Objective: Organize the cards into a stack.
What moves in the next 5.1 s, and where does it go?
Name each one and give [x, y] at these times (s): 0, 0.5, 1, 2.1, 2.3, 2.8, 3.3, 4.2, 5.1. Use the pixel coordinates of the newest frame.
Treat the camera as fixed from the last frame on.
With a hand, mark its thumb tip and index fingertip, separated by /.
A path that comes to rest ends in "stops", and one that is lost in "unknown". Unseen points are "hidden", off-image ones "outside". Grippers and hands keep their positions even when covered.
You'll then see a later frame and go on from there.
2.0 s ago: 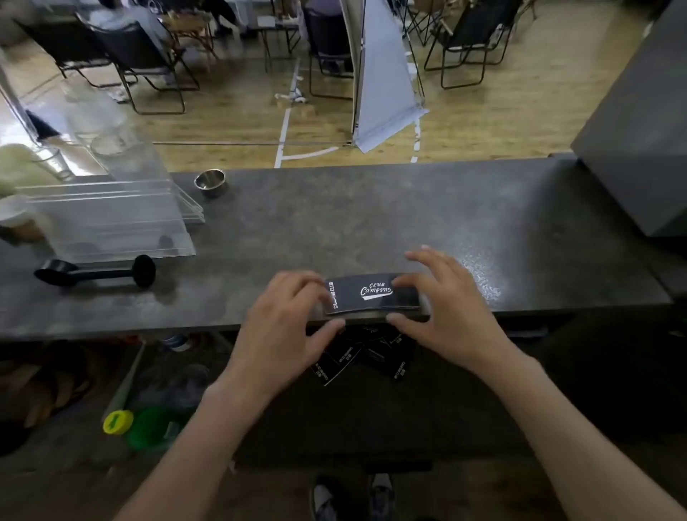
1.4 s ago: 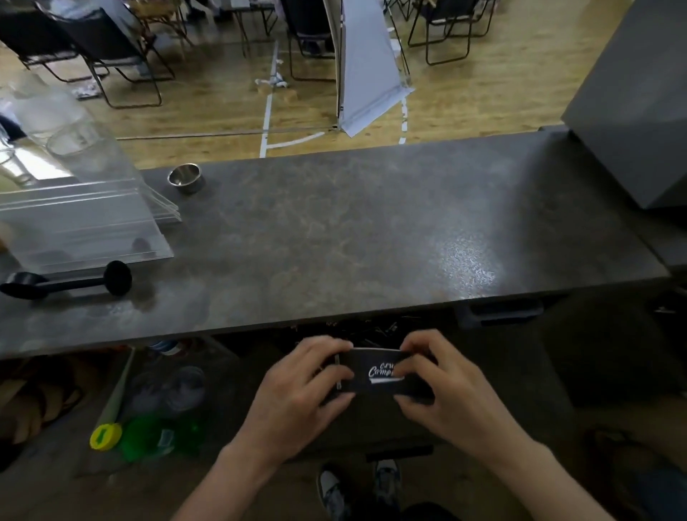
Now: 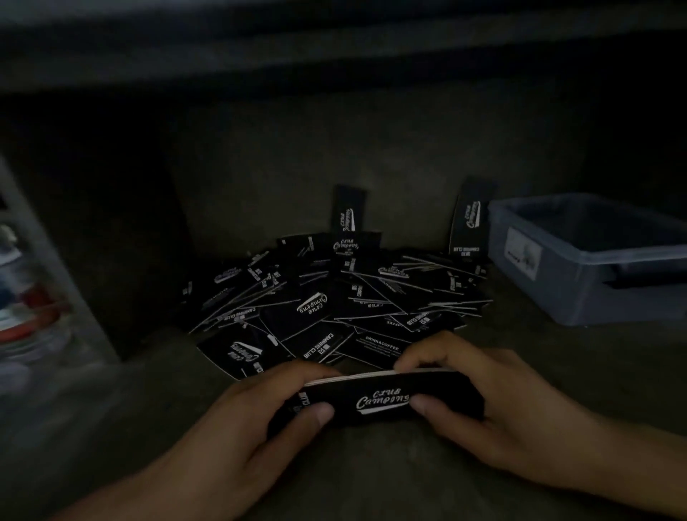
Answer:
stack of black cards: [378, 399] [369, 367] [374, 369] [363, 367] [364, 373] [363, 374] [362, 381] [365, 375] [358, 367]
black logo card: hidden hidden [391, 286] [368, 327] hidden hidden hidden hidden hidden
black logo card: hidden hidden hidden hidden [397, 287] [396, 266] [370, 336] hidden hidden
black logo card: hidden hidden hidden hidden hidden hidden hidden [454, 302] [370, 322]
left hand: [334, 418]/[353, 388] [339, 386]/[352, 361] [340, 377]/[372, 351] [339, 372]/[345, 327] [337, 374]/[358, 350] [338, 370]/[358, 361] [345, 385]/[334, 353] [347, 378]/[348, 365] [341, 371]/[332, 338]
right hand: [413, 406]/[397, 371] [397, 371]/[387, 338] [385, 290]/[386, 278] [391, 325]/[378, 323] [385, 293]/[396, 275] [418, 259]/[418, 265] [392, 333]/[388, 340] [438, 318]/[417, 276] [409, 323]/[400, 313]

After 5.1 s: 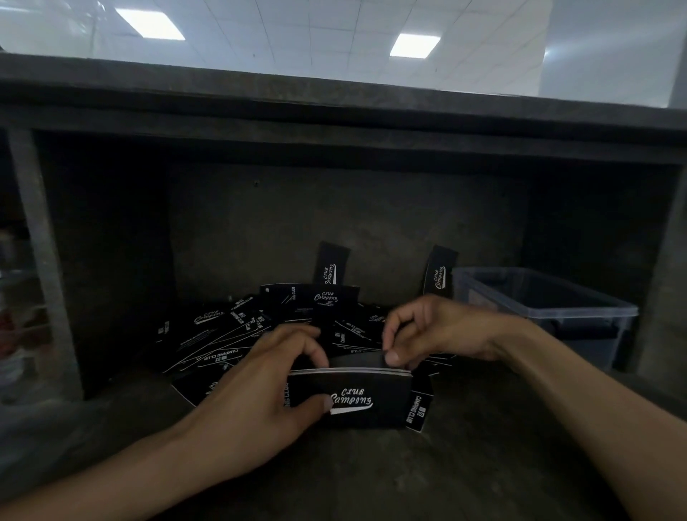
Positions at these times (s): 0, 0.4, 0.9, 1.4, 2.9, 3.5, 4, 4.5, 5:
black logo card: hidden [386, 332] [382, 308] hidden hidden hidden hidden hidden hidden
black logo card: hidden hidden hidden hidden [416, 350] [393, 311] [361, 369] hidden hidden
black logo card: hidden hidden hidden hidden hidden [461, 361] [461, 366] [461, 370] [376, 336]
left hand: [333, 403]/[327, 369] [334, 406]/[348, 386] [332, 409]/[332, 383] [337, 408]/[340, 383] [334, 408]/[337, 391] [335, 410]/[336, 388] [334, 412]/[329, 361] [332, 407]/[349, 381] [326, 413]/[322, 364]
right hand: [393, 362]/[385, 353] [385, 351]/[375, 321] [403, 287]/[392, 263] [385, 315]/[374, 293] [425, 376]/[395, 335] [396, 299]/[384, 256] [415, 376]/[390, 352] [441, 378]/[440, 343] [401, 312]/[386, 305]

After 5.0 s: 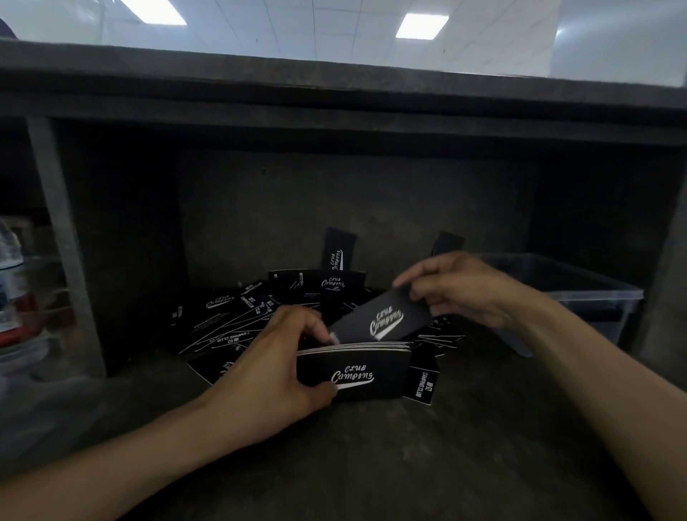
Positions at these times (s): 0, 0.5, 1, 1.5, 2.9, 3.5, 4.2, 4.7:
black logo card: [405, 328] [406, 330] [390, 336] hidden hidden hidden hidden hidden
left hand: [336, 390]/[331, 343] [336, 383]/[364, 345] [339, 389]/[334, 351] [339, 385]/[348, 359] [339, 384]/[346, 360] [341, 386]/[351, 329] [342, 384]/[350, 333] [341, 388]/[347, 338]
right hand: [407, 295]/[393, 288] [410, 352]/[393, 317] [430, 328]/[416, 319] [401, 307]/[383, 288] [414, 301]/[404, 315] [403, 309]/[397, 294] [403, 319]/[402, 289] [398, 294]/[385, 289]

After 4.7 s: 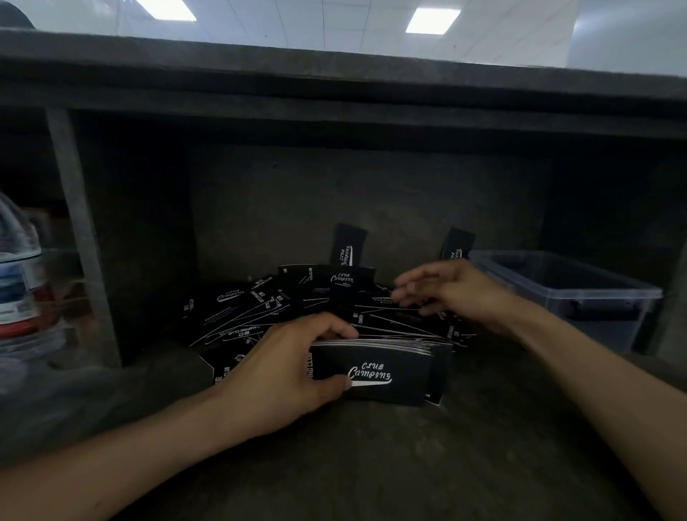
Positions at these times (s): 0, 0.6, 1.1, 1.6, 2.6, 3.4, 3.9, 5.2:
black logo card: hidden [392, 320] [410, 309] [406, 282] hidden hidden hidden hidden
black logo card: hidden hidden hidden hidden [425, 323] [405, 297] hidden hidden
left hand: [353, 382]/[359, 332] [353, 379]/[369, 338] [356, 372]/[361, 351] [357, 375]/[357, 318] [349, 375]/[366, 323] [351, 373]/[350, 323] [350, 375]/[359, 323] [349, 380]/[318, 274]
right hand: [409, 289]/[396, 284] [401, 336]/[390, 306] [407, 319]/[420, 299] [419, 262]/[416, 249] [396, 324]/[393, 310] [408, 282]/[406, 272] [422, 339]/[410, 311] [411, 328]/[408, 317]

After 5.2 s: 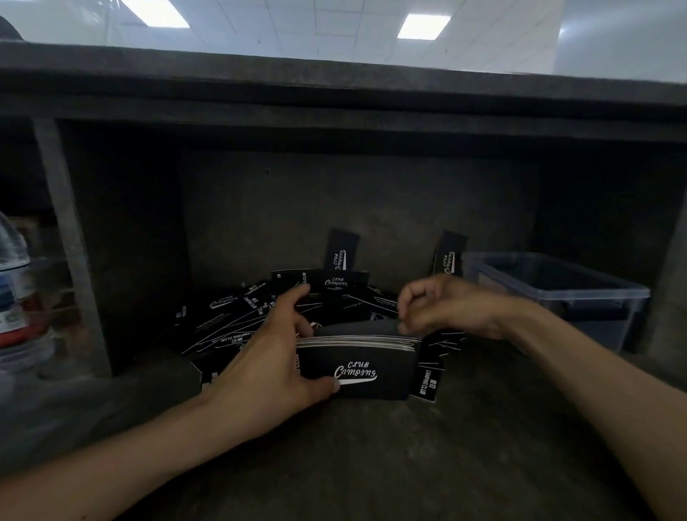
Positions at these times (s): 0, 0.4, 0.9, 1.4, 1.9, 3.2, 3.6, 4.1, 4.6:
black logo card: hidden hidden hidden hidden hidden hidden [425, 333] [410, 308] [379, 310]
left hand: [342, 386]/[310, 280] [342, 383]/[349, 344] [340, 370]/[352, 334] [334, 382]/[351, 339] [335, 383]/[346, 344] [336, 383]/[333, 309] [345, 384]/[345, 344] [349, 378]/[345, 346] [344, 376]/[330, 330]
right hand: [404, 332]/[400, 321] [414, 323]/[401, 317] [405, 312]/[394, 310] [414, 336]/[392, 314] [431, 357]/[400, 334] [405, 299]/[388, 300] [402, 330]/[406, 322] [410, 299]/[408, 295] [402, 291]/[400, 278]

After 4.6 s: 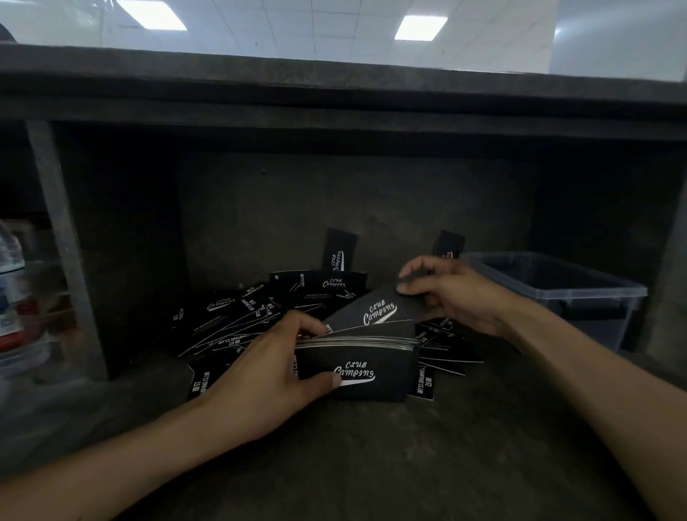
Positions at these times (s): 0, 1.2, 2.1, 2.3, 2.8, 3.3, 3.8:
left hand: [341, 377]/[327, 332] [343, 380]/[332, 342] [344, 382]/[349, 329] [343, 381]/[335, 345] [343, 377]/[328, 299] [343, 381]/[344, 347] [344, 379]/[343, 345]
right hand: [399, 291]/[397, 278] [412, 277]/[400, 284] [441, 367]/[411, 338] [427, 357]/[407, 335] [389, 318]/[376, 322] [398, 329]/[391, 306] [402, 293]/[387, 281]

